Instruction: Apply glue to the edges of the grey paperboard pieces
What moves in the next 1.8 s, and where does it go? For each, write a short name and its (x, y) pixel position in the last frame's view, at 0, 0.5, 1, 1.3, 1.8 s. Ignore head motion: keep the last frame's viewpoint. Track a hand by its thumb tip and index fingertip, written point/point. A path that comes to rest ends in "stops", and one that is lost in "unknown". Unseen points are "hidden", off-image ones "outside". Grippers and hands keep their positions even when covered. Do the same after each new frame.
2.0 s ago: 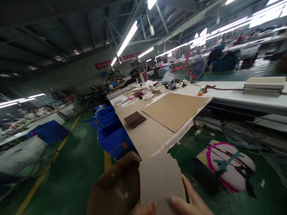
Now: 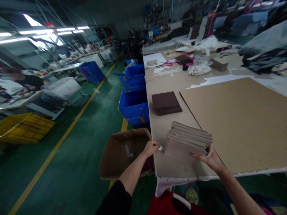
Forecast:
small white paper scrap: (161, 148) (150, 144) (129, 176) hidden hidden
left hand: (160, 146)/(159, 146) (149, 142)/(151, 141) (131, 177)/(129, 171) (147, 175)/(142, 153) (182, 151)/(176, 128)
right hand: (194, 154)/(200, 141) (194, 152)/(201, 140) (194, 151)/(201, 138) (194, 151)/(201, 139) (192, 158)/(195, 144)

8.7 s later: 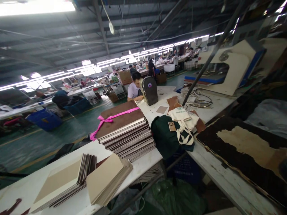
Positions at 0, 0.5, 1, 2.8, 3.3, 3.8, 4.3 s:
purple booklet with yellow lettering: hidden hidden (161, 182) (211, 136) (185, 111) (184, 112) (215, 99)
cream canvas tote bag: (184, 121) (184, 121) (184, 121) (185, 115) (178, 121) (178, 121) (185, 114)
right hand: (173, 146)/(162, 150) (169, 168)/(158, 170) (170, 176)/(170, 171) (210, 130)/(208, 129) (185, 111)/(180, 110) (186, 111)/(181, 110) (214, 96)/(210, 98)

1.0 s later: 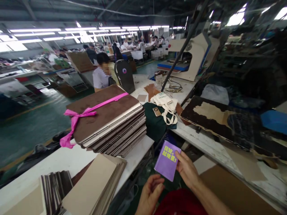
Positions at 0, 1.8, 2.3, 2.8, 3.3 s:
purple booklet with yellow lettering: (168, 160) (198, 109) (173, 92) (172, 94) (194, 79)
cream canvas tote bag: (165, 105) (169, 98) (166, 104) (166, 104) (170, 96)
left hand: (162, 185)/(161, 178) (161, 86)/(162, 88) (163, 85)/(164, 85) (163, 87)/(163, 86) (155, 93)/(156, 92)
right hand: (176, 151)/(171, 148) (197, 105)/(193, 105) (173, 92)/(168, 92) (174, 93)/(168, 93) (194, 77)/(190, 79)

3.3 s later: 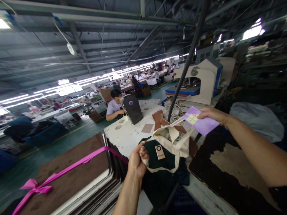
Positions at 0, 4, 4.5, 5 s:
cream canvas tote bag: (171, 140) (172, 147) (158, 162) (158, 162)
right hand: (199, 118)/(195, 119) (176, 137)/(175, 132) outside outside

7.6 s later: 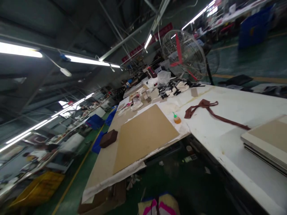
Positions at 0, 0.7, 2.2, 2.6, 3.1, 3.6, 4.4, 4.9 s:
stack of larger grey paperboard sheets: hidden (173, 168) hidden (141, 142) (143, 144) stops

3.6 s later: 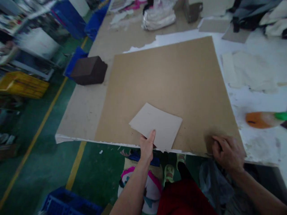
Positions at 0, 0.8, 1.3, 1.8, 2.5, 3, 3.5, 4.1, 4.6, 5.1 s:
stack of larger grey paperboard sheets: (156, 125) (156, 128) (154, 123) (153, 119) (151, 122) (151, 124) (154, 127) stops
single grey paperboard sheet: hidden hidden hidden hidden hidden hidden hidden (148, 128) (129, 108) (118, 94)
right hand: (215, 142)/(214, 137) (213, 146)/(209, 140) (215, 141)/(212, 134) (216, 138)/(213, 135) (219, 137)/(218, 133) (219, 137)/(220, 133) (220, 137)/(223, 135) (218, 137)/(221, 136) (217, 136)/(218, 133) (198, 139)/(200, 131)

